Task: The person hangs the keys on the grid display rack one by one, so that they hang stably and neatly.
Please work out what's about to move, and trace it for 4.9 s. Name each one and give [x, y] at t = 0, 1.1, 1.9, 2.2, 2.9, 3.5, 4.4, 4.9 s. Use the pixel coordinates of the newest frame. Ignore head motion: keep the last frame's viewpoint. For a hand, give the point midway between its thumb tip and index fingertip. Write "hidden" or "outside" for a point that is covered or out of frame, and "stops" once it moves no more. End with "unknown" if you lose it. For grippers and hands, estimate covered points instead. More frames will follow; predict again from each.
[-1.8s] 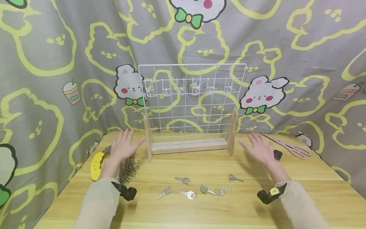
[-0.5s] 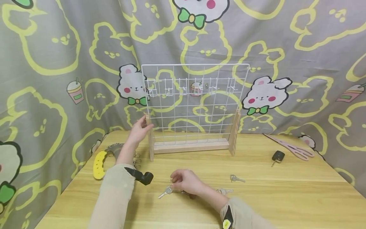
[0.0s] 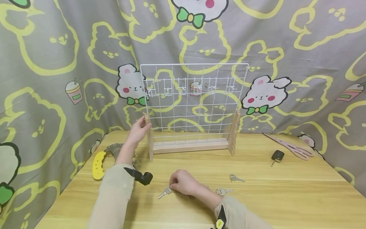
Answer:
silver key with ring: [166, 191] [178, 158] [156, 107] [150, 100] [149, 97] stops
right hand: [170, 190] [176, 151] [155, 102] [149, 94] [150, 87] [150, 89] [150, 93] [150, 97]

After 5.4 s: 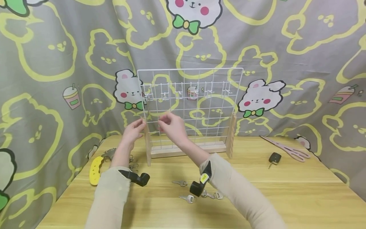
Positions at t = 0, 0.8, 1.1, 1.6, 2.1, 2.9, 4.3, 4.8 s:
silver key with ring: [180, 183] [180, 183] [180, 183] [180, 182] [180, 182] [190, 161] [166, 107] [164, 104]
right hand: [158, 121] [188, 156] [189, 172] [185, 187] [186, 185] [189, 156] [166, 99] [164, 94]

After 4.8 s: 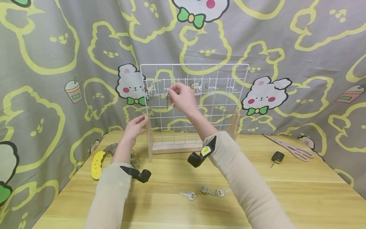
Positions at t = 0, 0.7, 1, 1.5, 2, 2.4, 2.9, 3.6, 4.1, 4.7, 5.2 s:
right hand: [168, 90] [168, 94] [171, 98] [178, 110] [188, 123] [196, 135] [200, 159] [198, 192] [196, 200] [195, 202] [197, 195]

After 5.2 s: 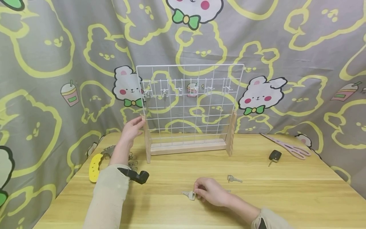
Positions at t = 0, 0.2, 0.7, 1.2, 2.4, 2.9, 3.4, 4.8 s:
shiny square-headed key with ring: [189, 195] [191, 193] [199, 185] [202, 157] [186, 109] [183, 101] [182, 99] [180, 98]
right hand: [195, 195] [195, 193] [200, 181] [202, 154] [186, 101] [183, 93] [183, 91] [201, 130]

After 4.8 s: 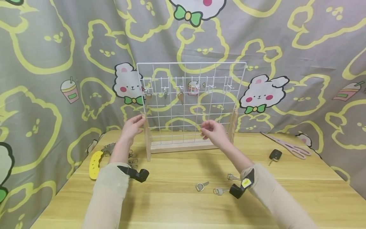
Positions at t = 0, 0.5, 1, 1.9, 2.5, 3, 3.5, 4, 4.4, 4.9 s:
round-headed silver key with ring: [202, 186] [202, 186] [202, 186] [202, 188] [202, 187] [208, 181] [212, 165] [213, 147] [212, 136] [210, 119]
right hand: [201, 129] [205, 158] [201, 181] [201, 188] [202, 186] [208, 175] [213, 159] [215, 140] [214, 129] [210, 113]

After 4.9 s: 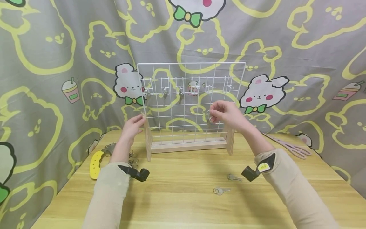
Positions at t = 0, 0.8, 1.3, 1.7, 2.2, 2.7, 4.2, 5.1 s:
round-headed silver key with ring: [210, 119] [203, 99] [200, 97] [200, 98] [197, 96] stops
right hand: [210, 113] [204, 90] [202, 88] [202, 89] [202, 89] [207, 96] [232, 175] [231, 175]

